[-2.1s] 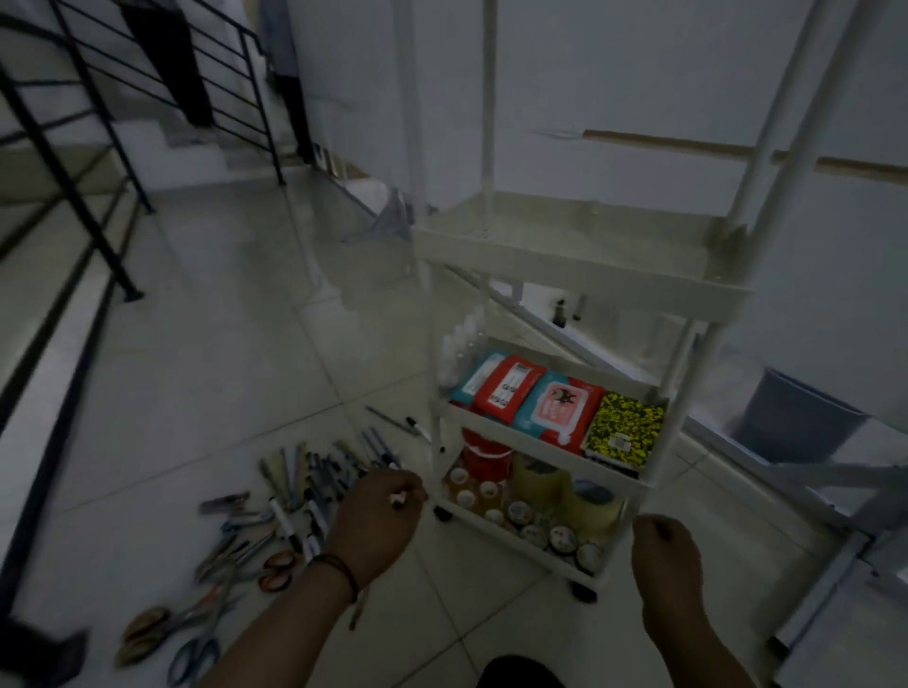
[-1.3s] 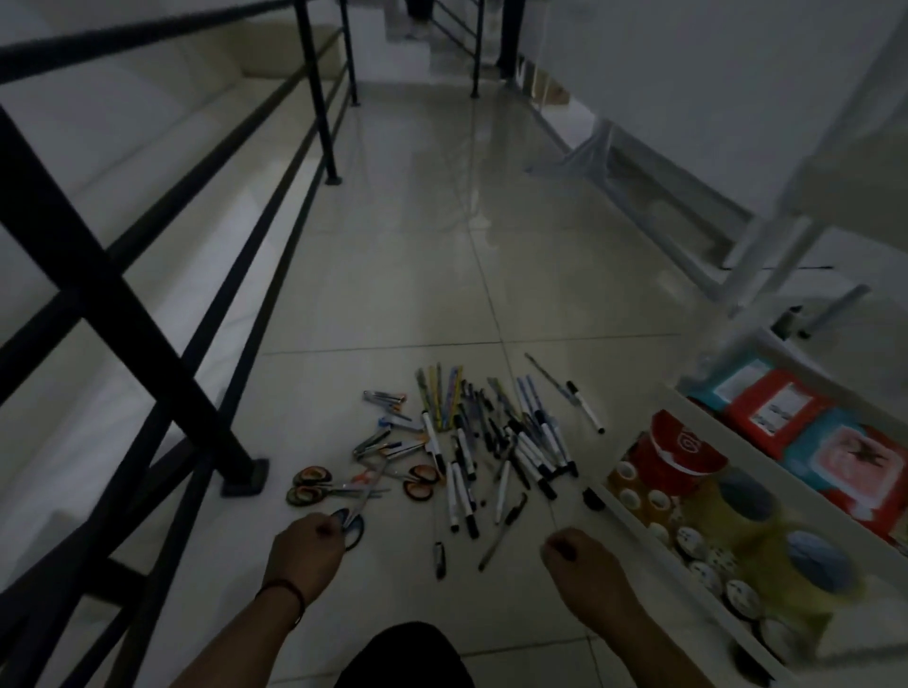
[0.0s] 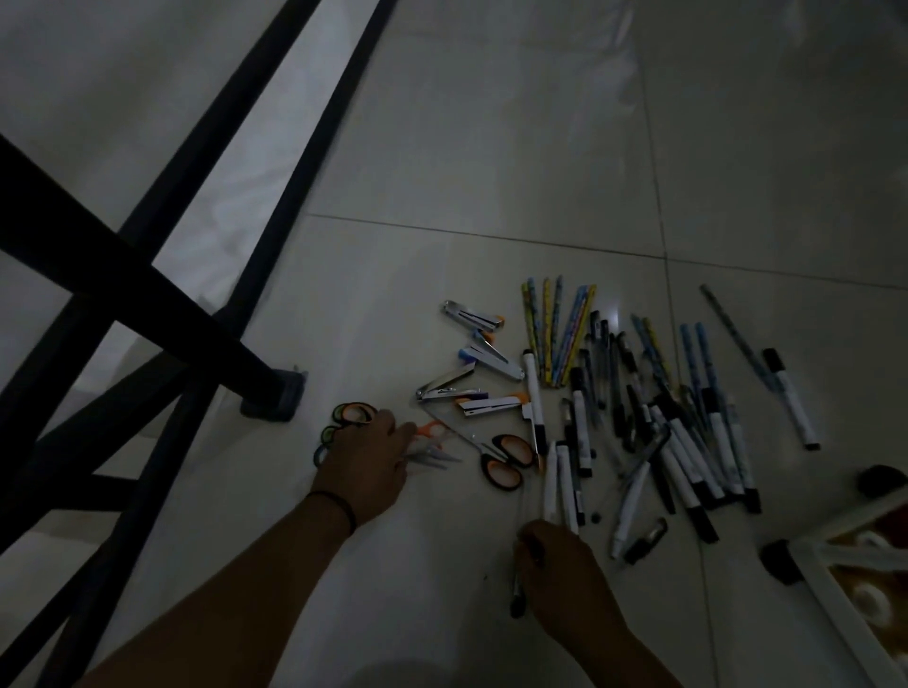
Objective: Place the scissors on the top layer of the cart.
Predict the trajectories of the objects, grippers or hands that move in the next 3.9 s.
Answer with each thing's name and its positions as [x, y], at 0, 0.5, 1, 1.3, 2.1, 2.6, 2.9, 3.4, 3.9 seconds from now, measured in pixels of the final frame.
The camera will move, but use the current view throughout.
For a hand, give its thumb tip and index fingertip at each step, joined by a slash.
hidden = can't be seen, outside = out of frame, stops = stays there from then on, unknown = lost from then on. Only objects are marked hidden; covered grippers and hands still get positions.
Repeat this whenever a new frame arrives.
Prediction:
blue-handled scissors: [386, 454] [359, 497] [346, 535] [348, 533] [302, 542] [305, 540] [306, 542] [306, 542] [299, 537]
orange-and-black scissors: [491, 452] [461, 434] [484, 463] [485, 462] [400, 459] [421, 436] [431, 398] [406, 400] [490, 406]
green-and-black scissors: [348, 431] [348, 431] [348, 431] [348, 431] [361, 444] [389, 406] [376, 399] [358, 417] [469, 431]
black scissors with orange-lined handles: [383, 437] [409, 498] [388, 519] [391, 517] [393, 518] [395, 519] [391, 519] [389, 519] [382, 521]
left hand: [395, 480]/[398, 449] [394, 511]/[391, 515] [380, 536]/[370, 546] [381, 538]/[372, 545] [384, 541]/[374, 540] [385, 544]/[374, 546] [384, 537]/[374, 539] [381, 544]/[374, 549] [373, 539]/[363, 552]
right hand: [515, 534]/[523, 557] [490, 510]/[481, 461] [494, 490]/[492, 478] [481, 473]/[481, 459] [390, 455]/[397, 455] [398, 414]/[397, 439] [385, 415]/[371, 405] [366, 406]/[376, 415] [472, 363]/[462, 386]

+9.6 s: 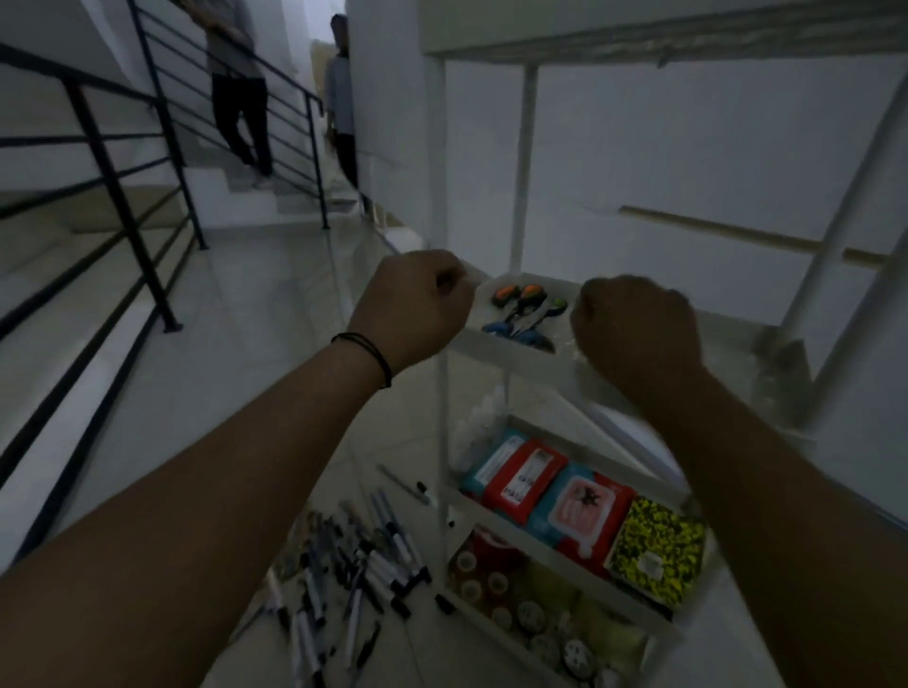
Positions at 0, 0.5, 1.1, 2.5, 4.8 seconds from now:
small orange scissors: hidden outside outside [308, 673] [487, 316]
purple-tipped stapler: hidden [208, 631] [208, 631] [213, 624] [402, 465]
left hand: [471, 268]/[454, 295] [173, 585]/[178, 601] outside [216, 634]/[195, 658] [391, 448]/[427, 443]
right hand: [596, 296]/[604, 309] [335, 548]/[344, 536] [282, 646]/outside [297, 685]/outside [529, 266]/[543, 283]

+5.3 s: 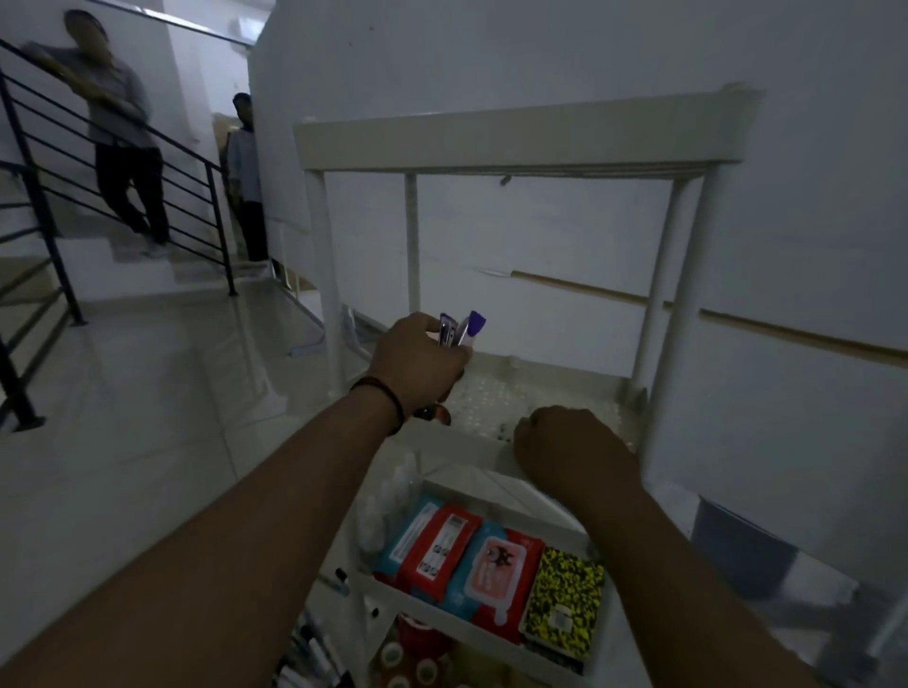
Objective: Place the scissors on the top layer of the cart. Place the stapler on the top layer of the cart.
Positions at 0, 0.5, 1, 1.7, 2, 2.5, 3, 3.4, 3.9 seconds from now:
purple-tipped stapler: [460, 332] [496, 373] [486, 399] [485, 407] [466, 410] stops
left hand: [471, 346]/[459, 348] [502, 386]/[471, 387] [489, 409]/[457, 392] [492, 419]/[456, 407] [451, 378]/[433, 378] outside outside outside outside

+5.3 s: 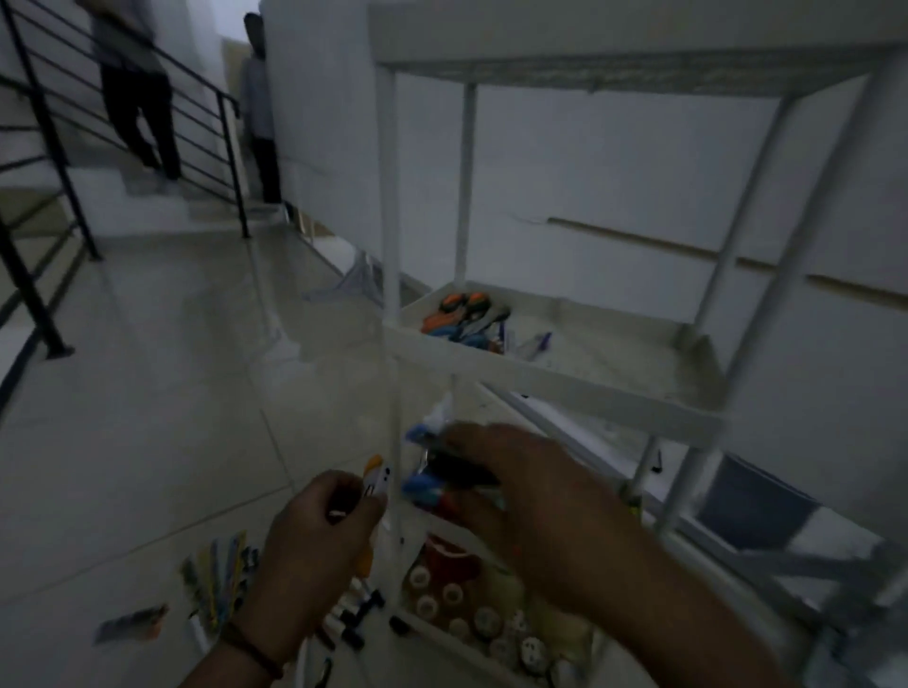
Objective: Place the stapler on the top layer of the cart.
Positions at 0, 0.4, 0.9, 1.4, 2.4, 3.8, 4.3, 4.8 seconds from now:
blue-and-white stapler: [447, 465] [555, 296] [543, 329] [535, 330] hidden [530, 326] stops
orange-and-white stapler: [373, 489] [461, 394] [458, 406] [458, 410] [579, 364] [548, 344] stops
left hand: [380, 485]/[375, 499] [468, 393]/[464, 404] [459, 405]/[457, 414] [459, 409]/[455, 418] [594, 349]/[565, 336] [410, 301]/[397, 327] outside outside
right hand: [443, 477]/[409, 439] [589, 287]/[571, 280] [562, 308]/[539, 299] [534, 306]/[564, 329] [630, 343]/[641, 315] [589, 306]/[595, 309] [243, 586]/[253, 597] [160, 644]/[168, 635]

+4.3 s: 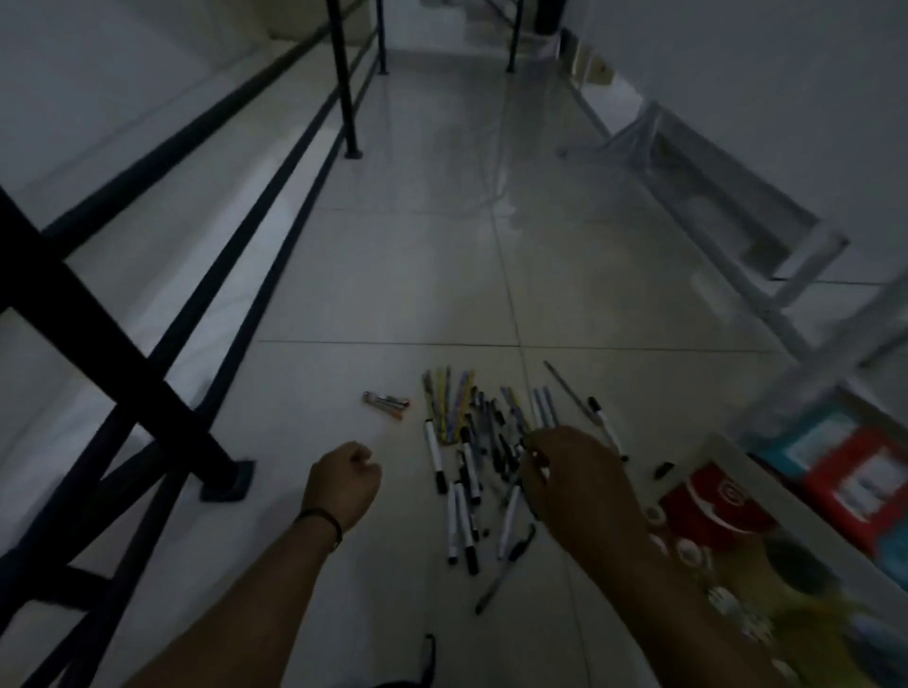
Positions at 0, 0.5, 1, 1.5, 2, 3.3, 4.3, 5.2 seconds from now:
orange-tipped metal stapler: [386, 404] [386, 404] [378, 404] [396, 427] [497, 447] hidden outside outside
left hand: [374, 466]/[373, 459] [410, 519]/[347, 473] [407, 521]/[348, 473] [409, 522]/[349, 472] [404, 457]/[381, 442] outside outside outside
right hand: [525, 453]/[529, 468] [406, 441]/[409, 434] [392, 422]/[391, 413] [400, 439]/[409, 441] [491, 463]/[512, 479] outside outside outside

